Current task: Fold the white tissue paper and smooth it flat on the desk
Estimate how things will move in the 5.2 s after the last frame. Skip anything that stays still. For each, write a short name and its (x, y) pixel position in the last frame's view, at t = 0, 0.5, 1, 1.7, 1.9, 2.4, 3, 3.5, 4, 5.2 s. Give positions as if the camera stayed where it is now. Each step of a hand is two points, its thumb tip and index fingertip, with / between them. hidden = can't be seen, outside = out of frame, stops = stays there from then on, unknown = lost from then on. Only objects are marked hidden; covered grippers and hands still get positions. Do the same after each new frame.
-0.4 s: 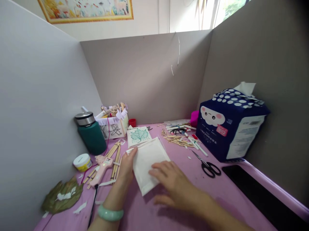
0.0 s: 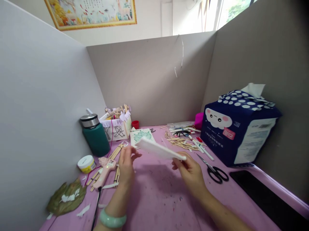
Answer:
plain white tissue paper panel: (161, 150) (156, 158) (161, 158) (160, 160) (159, 160) (158, 159) (159, 153) (160, 156) (163, 164) (162, 161)
white panel with green leaf drawing: (141, 136) (141, 136) (141, 136) (141, 136) (141, 136) (143, 136) (147, 132) (155, 140) (156, 145) (159, 146)
left hand: (127, 147)/(133, 148) (141, 149)/(139, 146) (146, 151)/(145, 146) (142, 150)/(142, 147) (143, 150)/(143, 147) (137, 135)/(136, 137) (142, 141)/(140, 138) (147, 159)/(150, 148) (144, 153)/(152, 149) (146, 152)/(146, 147)
right hand: (176, 158)/(173, 158) (175, 156)/(178, 151) (178, 143)/(176, 137) (178, 146)/(175, 142) (177, 146)/(175, 142) (172, 153)/(170, 150) (175, 150)/(172, 148) (173, 151)/(172, 146) (173, 150)/(171, 146) (175, 149)/(173, 144)

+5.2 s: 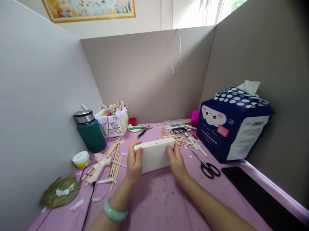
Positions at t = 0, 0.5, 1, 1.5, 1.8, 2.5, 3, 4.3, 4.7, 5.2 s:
plain white tissue paper panel: (155, 157) (155, 158) (155, 158) (157, 156) (157, 155) (154, 151) (154, 150) (171, 135) (157, 145) (151, 147)
white panel with green leaf drawing: (154, 143) (152, 143) (153, 142) (156, 140) (154, 139) (152, 136) (153, 135) hidden (133, 132) (133, 132)
left hand: (140, 148)/(140, 144) (138, 144)/(141, 149) (137, 140)/(138, 149) (139, 141)/(142, 146) (143, 149)/(143, 152) (143, 159)/(142, 152) (140, 158)/(142, 153) unknown
right hand: (169, 146)/(168, 141) (169, 135)/(166, 139) (172, 136)/(169, 141) (174, 137)/(169, 139) (174, 144)/(168, 144) (170, 146)/(165, 147) (168, 150)/(165, 147) (185, 140)/(181, 142) (172, 144)/(168, 146) (166, 152)/(166, 157)

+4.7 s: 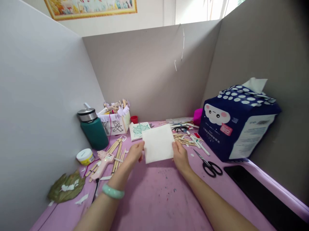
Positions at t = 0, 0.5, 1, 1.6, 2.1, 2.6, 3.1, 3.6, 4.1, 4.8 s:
plain white tissue paper panel: (158, 143) (153, 146) (153, 145) (154, 136) (152, 136) (149, 137) (149, 138) (149, 141) (150, 156) (154, 167)
left hand: (143, 142)/(146, 148) (139, 151)/(140, 156) (140, 152)/(142, 151) (141, 149)/(141, 149) (141, 147)/(141, 148) (143, 148)/(143, 149) (144, 151)/(143, 151) (145, 152)/(142, 152) (140, 148)/(141, 152) (139, 148)/(140, 154)
right hand: (174, 142)/(170, 144) (167, 150)/(168, 155) (169, 156)/(171, 162) (168, 149)/(169, 153) (166, 148)/(168, 153) (164, 148)/(166, 154) (165, 149)/(165, 153) (164, 153)/(166, 155) (165, 147)/(169, 155) (168, 145)/(168, 149)

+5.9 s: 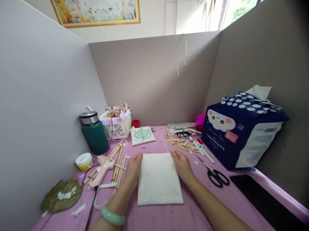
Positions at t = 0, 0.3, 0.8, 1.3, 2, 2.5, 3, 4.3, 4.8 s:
plain white tissue paper panel: (159, 178) (162, 179) (162, 187) stops
translucent glue stick: (165, 145) (165, 145) (165, 145) (165, 145) (165, 145) (165, 145) (165, 147) (151, 157) (153, 155)
left hand: (143, 153)/(145, 160) (142, 159)/(143, 155) (153, 172)/(153, 161) (143, 167)/(147, 165) (145, 165)/(147, 163) (145, 164)/(147, 163) (150, 163)/(149, 170) (148, 161)/(149, 154) (150, 160)/(152, 165)
right hand: (172, 151)/(173, 160) (173, 153)/(171, 151) (155, 173)/(157, 160) (172, 162)/(172, 162) (169, 159)/(170, 162) (172, 158)/(172, 161) (169, 153)/(172, 153) (157, 156)/(159, 158) (159, 151)/(155, 152)

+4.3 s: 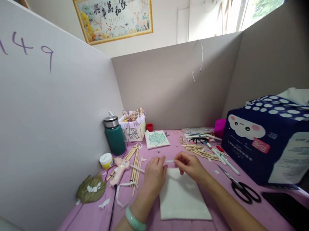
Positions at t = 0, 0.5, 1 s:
translucent glue stick: (169, 161) (172, 160) (185, 149)
left hand: (165, 165)/(166, 158) (167, 165)/(168, 169) (164, 164)/(165, 170)
right hand: (175, 161)/(177, 164) (177, 156)/(172, 157) (198, 144)/(195, 149)

